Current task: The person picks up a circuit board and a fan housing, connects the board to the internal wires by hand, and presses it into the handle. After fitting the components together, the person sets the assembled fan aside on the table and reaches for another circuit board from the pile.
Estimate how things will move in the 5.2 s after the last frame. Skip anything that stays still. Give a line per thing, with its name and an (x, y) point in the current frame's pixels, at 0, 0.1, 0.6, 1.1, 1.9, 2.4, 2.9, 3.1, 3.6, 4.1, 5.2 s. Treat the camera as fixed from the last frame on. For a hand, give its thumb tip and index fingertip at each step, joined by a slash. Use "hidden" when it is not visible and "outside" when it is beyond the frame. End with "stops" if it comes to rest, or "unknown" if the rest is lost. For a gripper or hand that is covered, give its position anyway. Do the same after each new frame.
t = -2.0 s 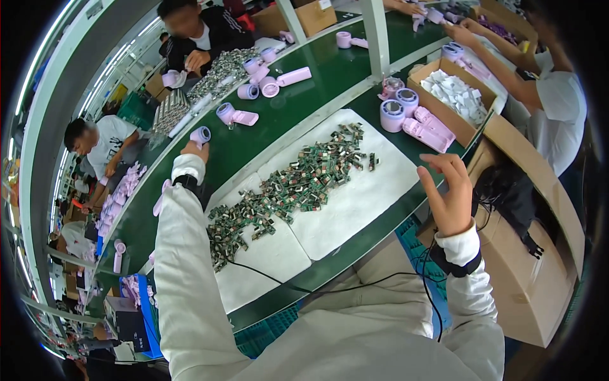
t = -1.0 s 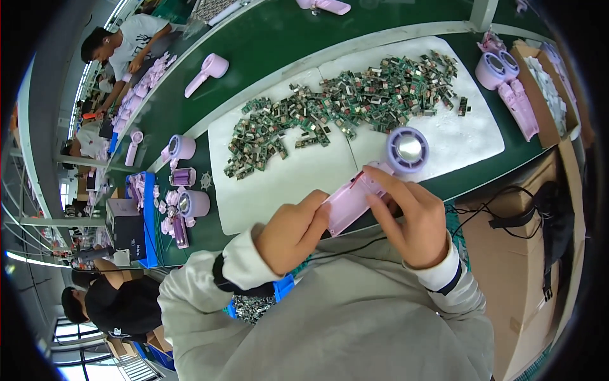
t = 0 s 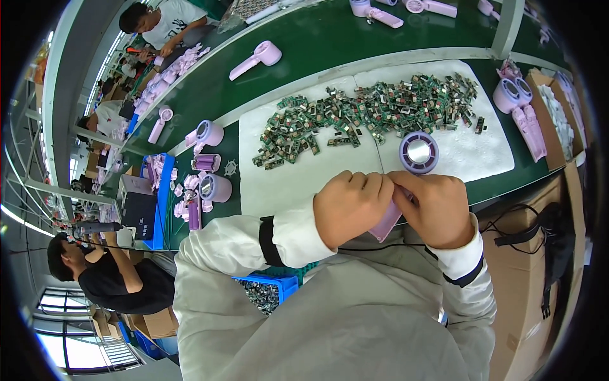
pink handheld fan housing: (404, 183) (405, 182) (406, 188) (408, 186) (412, 194) (410, 187) (408, 194) (410, 195) (409, 198) (410, 207) (439, 178)
small green circuit board: hidden hidden hidden (301, 126) (350, 157) (384, 182) (381, 186) (381, 186) (383, 193) (396, 200) hidden
left hand: (368, 199)/(373, 187) (366, 200)/(374, 187) (360, 196)/(355, 181) (305, 132)/(302, 121) (348, 191)/(370, 177) (364, 192)/(381, 176) (368, 193)/(381, 173) (371, 193)/(383, 175) (368, 199)/(384, 181) (375, 209)/(395, 191) (429, 164)/(431, 144)
right hand: (398, 193)/(396, 178) (398, 191)/(395, 178) (397, 190)/(398, 181) (396, 196)/(399, 187) (403, 201)/(402, 193) (399, 198)/(400, 187) (398, 201)/(400, 191) (400, 202)/(403, 192) (400, 208)/(403, 198) (401, 209)/(405, 201) (436, 190)/(430, 176)

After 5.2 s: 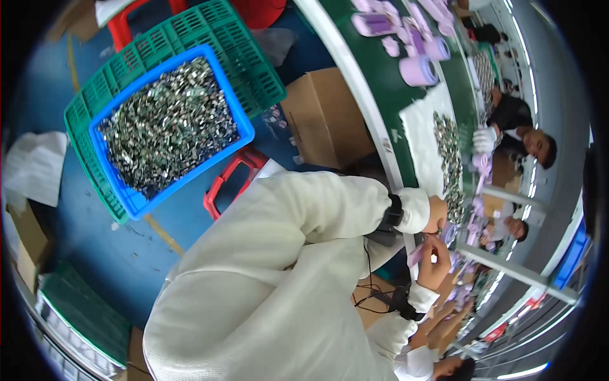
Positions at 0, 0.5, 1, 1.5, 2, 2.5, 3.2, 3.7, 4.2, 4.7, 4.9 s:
pink handheld fan housing: (433, 243) (445, 230) (435, 242) (437, 240) (438, 237) (429, 230) stops
left hand: (432, 231)/(437, 227) (444, 227)/(450, 224) (438, 229)/(444, 226) (434, 227)/(438, 225) (429, 219)/(433, 215) (419, 212)/(429, 208) (423, 218)/(434, 214) (424, 215)/(435, 211) (426, 218)/(438, 216) stops
right hand: (425, 244)/(428, 236) (446, 242)/(446, 235) (437, 245)/(437, 238) (435, 244)/(435, 239) (428, 231)/(429, 228) (426, 227)/(433, 226) (423, 232)/(433, 229) (424, 229)/(436, 224) (427, 233)/(439, 227) stops

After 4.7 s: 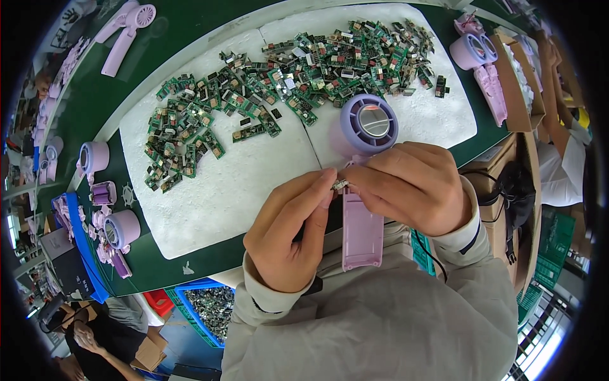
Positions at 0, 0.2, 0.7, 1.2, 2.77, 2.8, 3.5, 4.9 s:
pink handheld fan housing: (364, 179) (360, 179) (353, 181) (350, 181) outside outside outside hidden
pink handheld fan housing: (128, 37) (128, 37) (128, 37) (128, 37) (128, 37) (128, 37) (188, 94) (325, 174)
small green circuit board: (339, 185) (327, 184) (332, 187) (326, 190) hidden hidden hidden hidden
small green circuit board: hidden hidden hidden hidden hidden hidden (171, 180) (230, 210)
left hand: (321, 197)/(326, 171) (320, 199)/(322, 172) (314, 201)/(322, 176) (310, 203)/(318, 179) (200, 191)/(183, 172) (200, 192)/(183, 174) (201, 192)/(181, 180) (223, 225)/(217, 204)
right hand: (364, 188)/(356, 174) (364, 195)/(357, 179) (356, 196)/(353, 183) (354, 193)/(347, 186) outside outside (367, 163)/(320, 167) (328, 195)/(305, 183)

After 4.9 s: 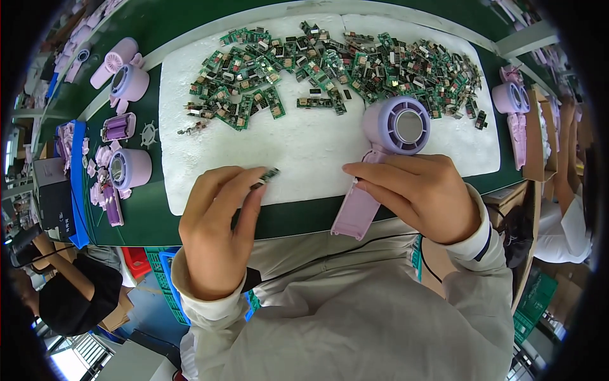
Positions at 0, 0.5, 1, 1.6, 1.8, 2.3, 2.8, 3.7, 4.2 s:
pink handheld fan housing: (378, 164) (373, 163) (379, 167) (378, 163) (385, 168) (376, 167) (380, 171) (405, 161) hidden
small green circuit board: (266, 177) (328, 184) (341, 178) (339, 175) (360, 173) (348, 165) (356, 176) (383, 180) hidden
left hand: (252, 192)/(256, 166) (330, 199)/(331, 177) (347, 192)/(336, 168) (356, 176)/(343, 153) (356, 184)/(345, 155) (338, 178)/(341, 147) (337, 188)/(350, 162) (379, 180)/(391, 161) (426, 107)/(412, 92)
right hand: (370, 186)/(355, 168) (367, 177)/(353, 163) (370, 183)/(361, 171) (377, 167)/(371, 150) (382, 171)/(377, 154) (369, 173)/(368, 159) (375, 184)/(374, 168) (415, 166)/(418, 147) (443, 70)/(435, 54)

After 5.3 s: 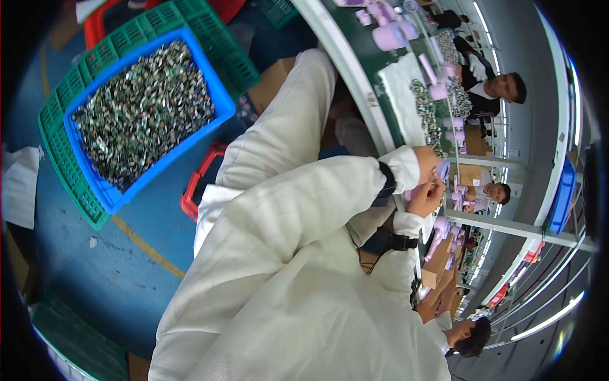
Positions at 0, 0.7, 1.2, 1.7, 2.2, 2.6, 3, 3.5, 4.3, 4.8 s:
pink handheld fan housing: (430, 181) (404, 175) (396, 181) (396, 183) (393, 184) (394, 193) (432, 190) (457, 190) stops
pink handheld fan housing: (433, 78) (433, 78) (433, 78) (433, 78) (433, 78) (433, 78) (433, 78) (433, 122) (385, 189) (378, 191)
small green circuit board: hidden (407, 164) (405, 168) (405, 168) (400, 174) (402, 193) (445, 174) (458, 183) stops
small green circuit board: hidden hidden (408, 85) (408, 85) (408, 85) (408, 85) (402, 87) (395, 90) (416, 141) hidden
left hand: (429, 173)/(429, 169) (413, 165)/(417, 161) (416, 166)/(425, 161) (418, 165)/(427, 159) (413, 167)/(425, 163) (414, 183)/(432, 175) (398, 105)/(417, 93) (388, 92)/(400, 89) (408, 139)/(418, 132) (389, 205)/(405, 202)
right hand: (430, 177)/(433, 173) (418, 172)/(421, 170) (421, 177)/(427, 172) (423, 176)/(431, 171) (419, 179)/(427, 172) (423, 189)/(430, 185) (461, 181)/(453, 175) (433, 136)/(444, 130) (425, 168)/(420, 173) (423, 190)/(428, 168)

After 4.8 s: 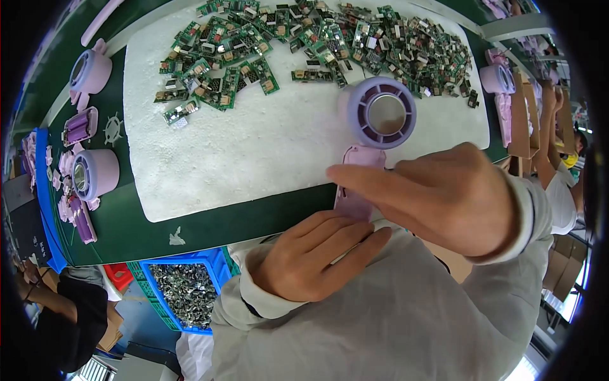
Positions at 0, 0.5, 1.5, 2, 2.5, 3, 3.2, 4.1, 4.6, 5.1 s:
pink handheld fan housing: (366, 152) (362, 163) (355, 165) (367, 172) (356, 170) (351, 173) (349, 171) (337, 158) (349, 155) (358, 169)
small green circuit board: hidden hidden (328, 181) (343, 185) (346, 181) (334, 190) (341, 193) (321, 175) (326, 176) (337, 187)
left hand: (357, 246)/(376, 228) (354, 251)/(375, 243) (312, 194)/(320, 163) (319, 200)/(333, 169) (318, 203)/(342, 175) (313, 202)/(327, 177) (314, 209)/(330, 184) (310, 193)/(323, 168) (313, 194)/(324, 166) (320, 202)/(332, 173)
right hand: (392, 192)/(360, 161) (360, 199)/(344, 184) (352, 190)/(350, 174) (356, 188)/(358, 175) (351, 192)/(355, 180) (347, 201)/(348, 185) (345, 201)/(345, 187) (343, 191)/(341, 175) (354, 179)/(350, 169) (353, 190)/(354, 186)

